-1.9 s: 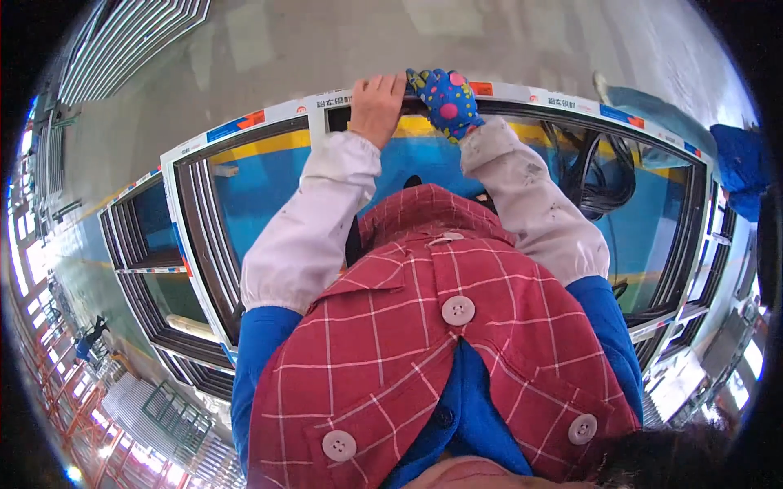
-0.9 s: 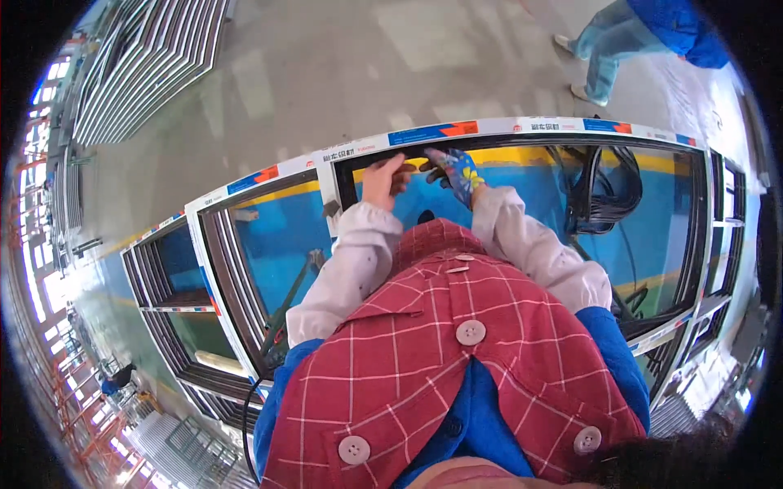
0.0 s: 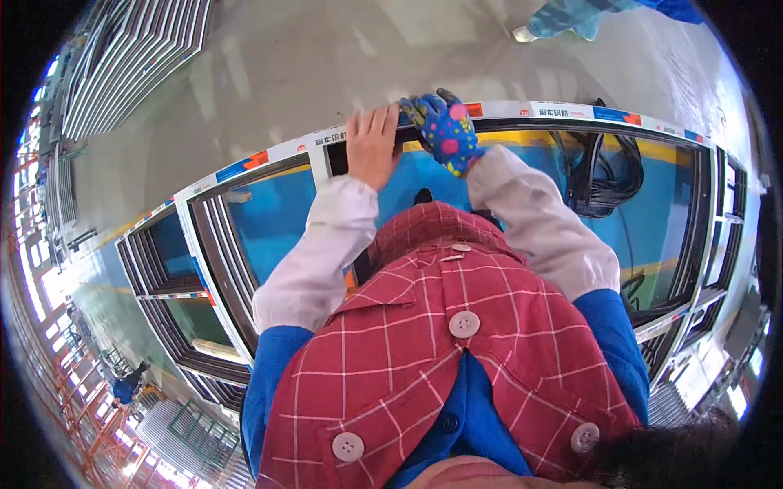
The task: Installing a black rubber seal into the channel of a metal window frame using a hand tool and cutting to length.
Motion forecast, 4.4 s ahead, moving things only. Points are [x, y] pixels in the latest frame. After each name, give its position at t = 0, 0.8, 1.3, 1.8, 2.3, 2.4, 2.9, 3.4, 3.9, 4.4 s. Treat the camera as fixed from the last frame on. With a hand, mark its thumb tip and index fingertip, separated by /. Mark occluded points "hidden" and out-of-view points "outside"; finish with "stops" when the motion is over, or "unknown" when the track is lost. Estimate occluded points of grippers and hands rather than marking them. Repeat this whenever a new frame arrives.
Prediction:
black rubber seal strip: [410, 133] [535, 113] [535, 113] [690, 231] [689, 226] [688, 225] [689, 220] [694, 215] [699, 206] [700, 201]
left hand: [397, 141]/[395, 110] [440, 133]/[449, 100] [642, 216]/[644, 216] [686, 232]/[689, 233] [693, 233]/[692, 235] [694, 232]/[693, 233] [695, 229]/[691, 235] [696, 231]/[691, 235] [704, 206]/[699, 211] [702, 208]/[699, 213]
right hand: [419, 128]/[404, 104] [515, 184]/[524, 151] [605, 269]/[613, 260] [649, 274]/[653, 272] [688, 255]/[702, 255] [686, 253]/[699, 252] [688, 250]/[698, 249] [693, 240]/[701, 239] [696, 229]/[706, 229] [699, 216]/[707, 216]

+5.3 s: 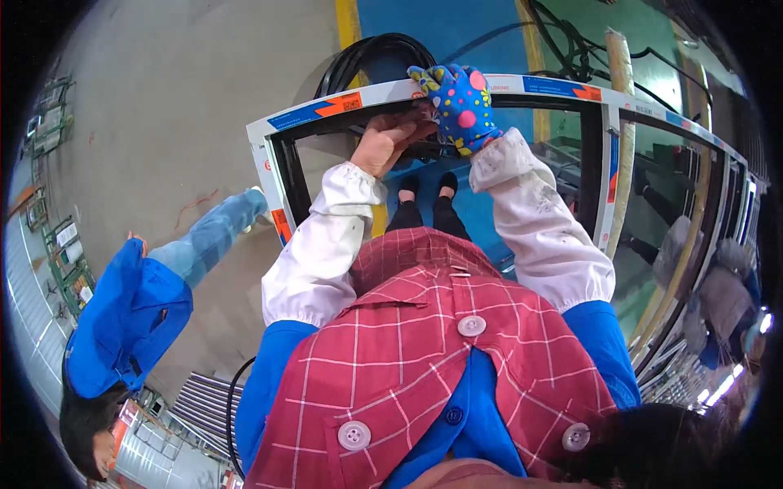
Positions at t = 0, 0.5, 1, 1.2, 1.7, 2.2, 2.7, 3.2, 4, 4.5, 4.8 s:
black rubber seal strip: [404, 109] [387, 113] [411, 119] [593, 308] [594, 388] [604, 417] [602, 427] [610, 417] [609, 407] stops
left hand: [415, 121]/[421, 106] [416, 134]/[419, 122] [385, 125]/[391, 106] [471, 169]/[477, 157] [584, 352]/[584, 343] [596, 383]/[601, 375] [593, 399]/[598, 393] [587, 402]/[591, 398] [601, 381]/[606, 382] [589, 385]/[589, 377] [597, 377]/[593, 376]
right hand: [423, 99]/[413, 69] [401, 105]/[389, 74] [404, 97]/[417, 83] [518, 251]/[536, 223] [547, 408]/[555, 403] [580, 399]/[601, 401] [589, 404]/[603, 404] [589, 396]/[608, 397] [590, 384]/[607, 382] stops

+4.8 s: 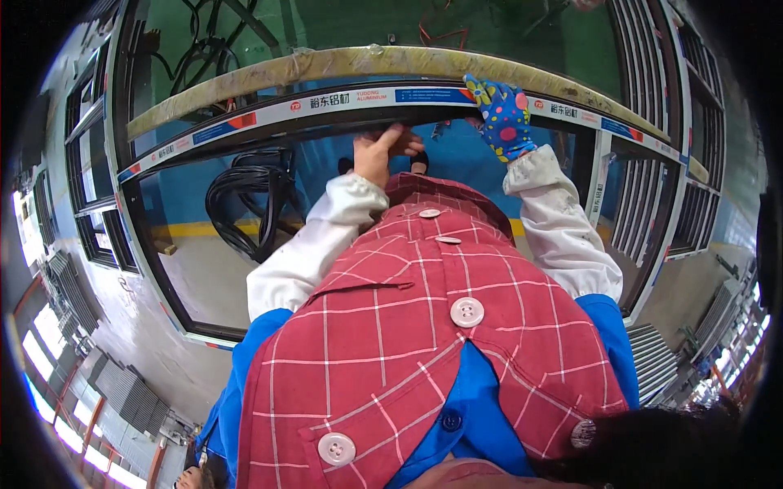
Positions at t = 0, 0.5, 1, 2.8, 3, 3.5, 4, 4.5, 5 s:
black rubber seal strip: [391, 119] [395, 121] [367, 126] [223, 160] [225, 158] [226, 158] [198, 166] [195, 167] [191, 168]
left hand: [396, 118]/[408, 120] [411, 115]/[419, 108] [384, 122]/[384, 110] [242, 150]/[246, 140] [243, 151]/[247, 141] [247, 152]/[253, 142] [203, 164]/[209, 152] [209, 163]/[216, 152] [199, 168]/[206, 158]
right hand: [470, 116]/[465, 77] [444, 120]/[438, 82] [425, 113]/[418, 84] [317, 131]/[308, 104] [300, 131]/[295, 103] [268, 136]/[261, 113] [250, 149]/[237, 123] [222, 151]/[212, 131] [212, 153]/[203, 134]

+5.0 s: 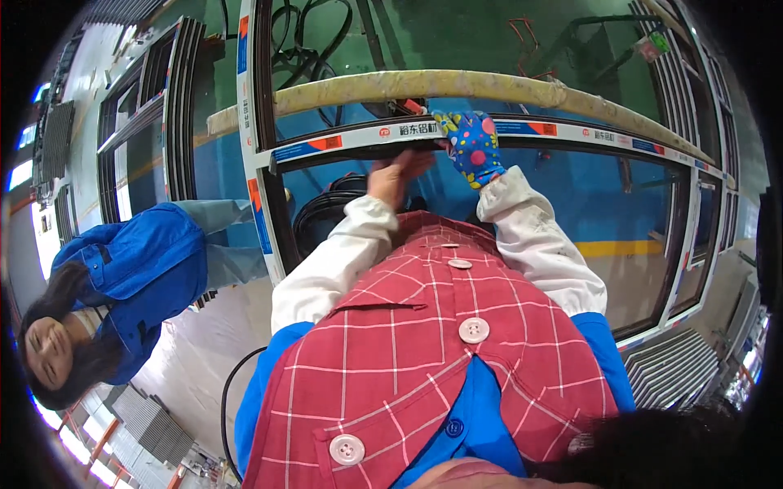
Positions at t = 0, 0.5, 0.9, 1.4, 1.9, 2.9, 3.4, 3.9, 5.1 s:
red seal roller with white wheels: [414, 106] [414, 106] [414, 106] [414, 106] [414, 106] [396, 82] [379, 60] [360, 235] [341, 305]
black rubber seal strip: [410, 148] [389, 152] [388, 150] [391, 147] [395, 150] [351, 156] stops
left hand: [410, 152]/[413, 142] [394, 156]/[402, 145] [378, 157]/[383, 119] [385, 151]/[387, 113] [374, 150]/[382, 117] [399, 237]/[392, 217] [421, 216]/[402, 200] [338, 254]/[327, 227] [313, 329]/[319, 314]
right hand: [441, 137]/[436, 111] [424, 147]/[400, 114] [408, 141]/[392, 115] [401, 143]/[393, 118] [403, 150]/[391, 124] [432, 92]/[426, 87] [446, 49]/[438, 34] [413, 220]/[398, 206] [321, 138]/[307, 125]

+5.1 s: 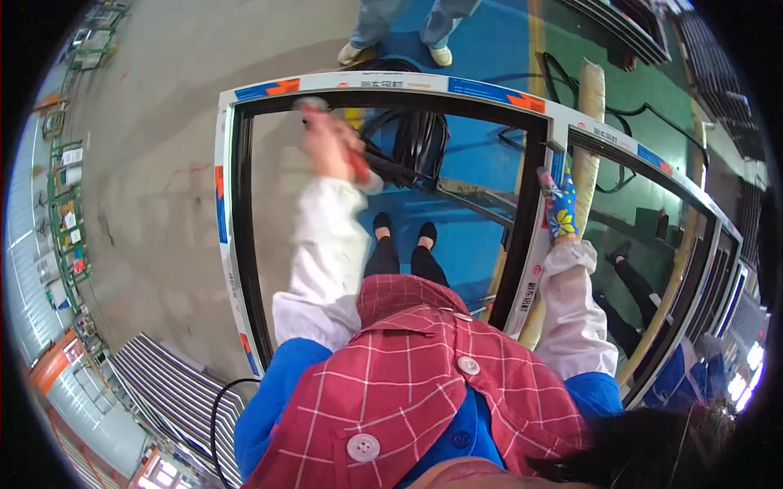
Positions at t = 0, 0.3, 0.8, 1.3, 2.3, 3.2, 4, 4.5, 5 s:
red seal roller with white wheels: [340, 144] [433, 156] [353, 150] [362, 144] [490, 267] [522, 210] [474, 321] [517, 195] [514, 193]
left hand: [314, 103]/[336, 116] [428, 122]/[434, 132] [335, 127]/[347, 130] [346, 112]/[356, 121] [499, 266]/[494, 269] [539, 197]/[528, 206] [492, 317]/[489, 318] [540, 188]/[536, 194] [531, 182]/[527, 190]
right hand: [539, 173]/[553, 159] [558, 175]/[561, 169] [583, 178]/[582, 171] [587, 186]/[589, 178] [552, 256]/[548, 242] [561, 244]/[553, 239] [580, 228]/[572, 232] [570, 250]/[556, 266] [560, 258]/[565, 250]

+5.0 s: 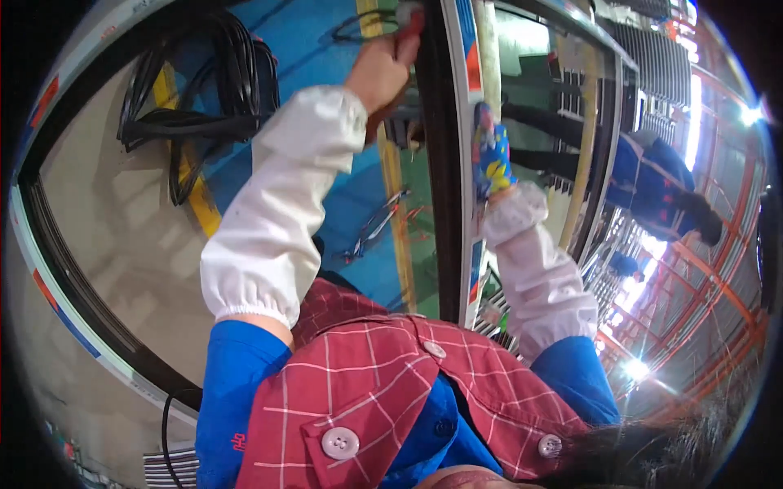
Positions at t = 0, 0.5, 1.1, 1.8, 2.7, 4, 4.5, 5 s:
red seal roller with white wheels: [394, 67] [422, 219] [427, 335] [394, 229] [410, 274] [440, 348] [432, 331] [446, 349]
left hand: [410, 48]/[405, 63] [452, 206]/[440, 220] [435, 342]/[427, 340] [486, 219]/[477, 217] [470, 189]/[472, 189] [460, 335]/[483, 349] [479, 336]/[484, 331] [459, 334]/[484, 342]
right hand: [471, 128]/[471, 117] [462, 243]/[448, 239] [445, 330]/[434, 319] [419, 219]/[393, 206] [443, 292]/[432, 284] [457, 353]/[451, 346] [450, 337]/[441, 322] [464, 353]/[458, 344]

